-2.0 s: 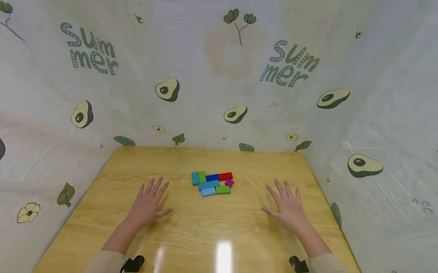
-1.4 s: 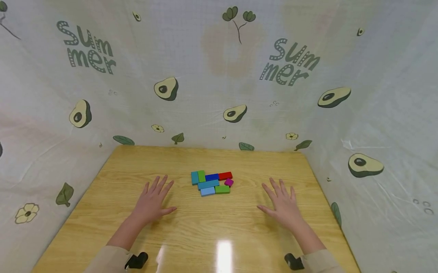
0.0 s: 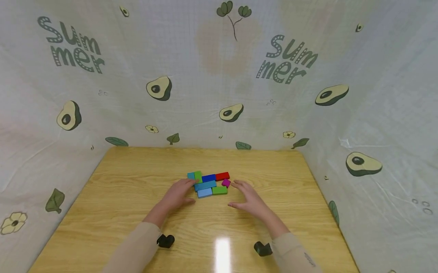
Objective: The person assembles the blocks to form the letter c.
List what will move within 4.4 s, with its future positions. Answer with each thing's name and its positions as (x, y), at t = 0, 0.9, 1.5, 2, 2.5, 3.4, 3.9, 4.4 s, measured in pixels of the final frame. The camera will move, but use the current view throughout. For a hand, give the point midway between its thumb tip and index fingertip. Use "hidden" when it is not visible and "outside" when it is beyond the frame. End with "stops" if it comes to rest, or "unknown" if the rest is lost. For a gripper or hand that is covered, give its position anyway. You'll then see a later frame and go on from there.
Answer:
long teal block: (205, 185) (206, 185) (207, 186) (203, 188) (201, 196) (207, 208) stops
left hand: (197, 193) (201, 192) (203, 192) (197, 194) (196, 202) (202, 216) (203, 218) (205, 219)
right hand: (231, 196) (221, 197) (221, 198) (220, 200) (221, 204) (219, 213) (214, 214) (212, 213)

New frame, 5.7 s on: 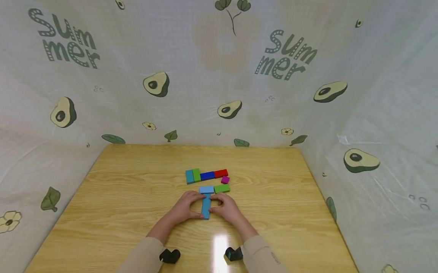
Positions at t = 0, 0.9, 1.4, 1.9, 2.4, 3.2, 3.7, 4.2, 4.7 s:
light blue block: (207, 190) (207, 190) (207, 190) (204, 187) (206, 187) (215, 193) (217, 199) (216, 208) (216, 216)
green block: (222, 188) (220, 183) (219, 176) (217, 171) stops
red block: (221, 173) (221, 173) (219, 167) (217, 164) stops
small magenta block: (225, 180) (226, 177) (226, 172) (227, 167) stops
right hand: (208, 207) (214, 194) (211, 190) (209, 188) (211, 191) (220, 197) (224, 205) (223, 217) (222, 225)

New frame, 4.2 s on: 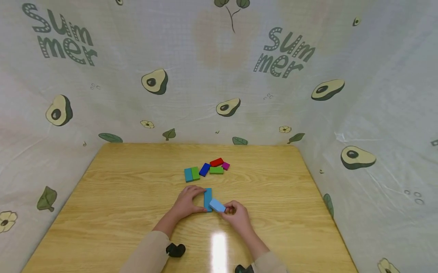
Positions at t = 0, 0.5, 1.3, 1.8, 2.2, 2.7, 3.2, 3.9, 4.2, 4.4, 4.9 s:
light blue block: (217, 206) (217, 214) (215, 219) stops
right hand: (222, 214) (222, 223) (219, 230) (217, 231) (216, 231) (215, 230) (215, 231) (215, 231) (215, 231) (215, 231) (217, 224)

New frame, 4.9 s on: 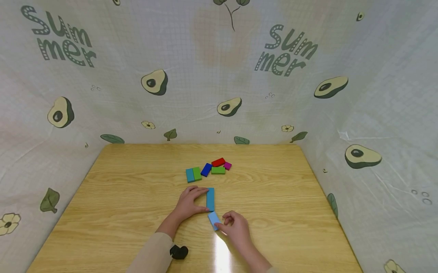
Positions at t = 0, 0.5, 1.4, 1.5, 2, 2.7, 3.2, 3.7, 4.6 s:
green block: (218, 171) (218, 171) (218, 171) (218, 171) (217, 170) (218, 169) (217, 176) (216, 181) (216, 180)
right hand: (219, 225) (221, 196) (216, 175) (216, 174) (216, 173) (216, 172) (216, 180) stops

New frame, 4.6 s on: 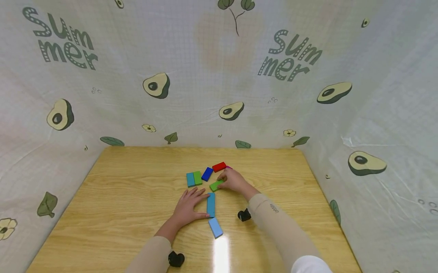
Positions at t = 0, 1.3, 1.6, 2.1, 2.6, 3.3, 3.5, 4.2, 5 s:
right hand: (217, 186) (217, 184) (217, 185) (218, 186) (218, 186) (219, 176) (219, 173) (217, 171) (219, 169)

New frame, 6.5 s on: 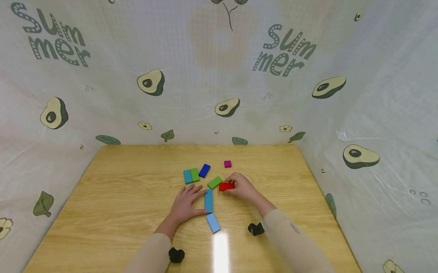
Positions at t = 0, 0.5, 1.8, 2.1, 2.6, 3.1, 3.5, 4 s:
red block: (227, 187) (228, 200) (231, 228) (230, 233) stops
right hand: (225, 190) (226, 205) (228, 234) (227, 240) (224, 244) (224, 242) stops

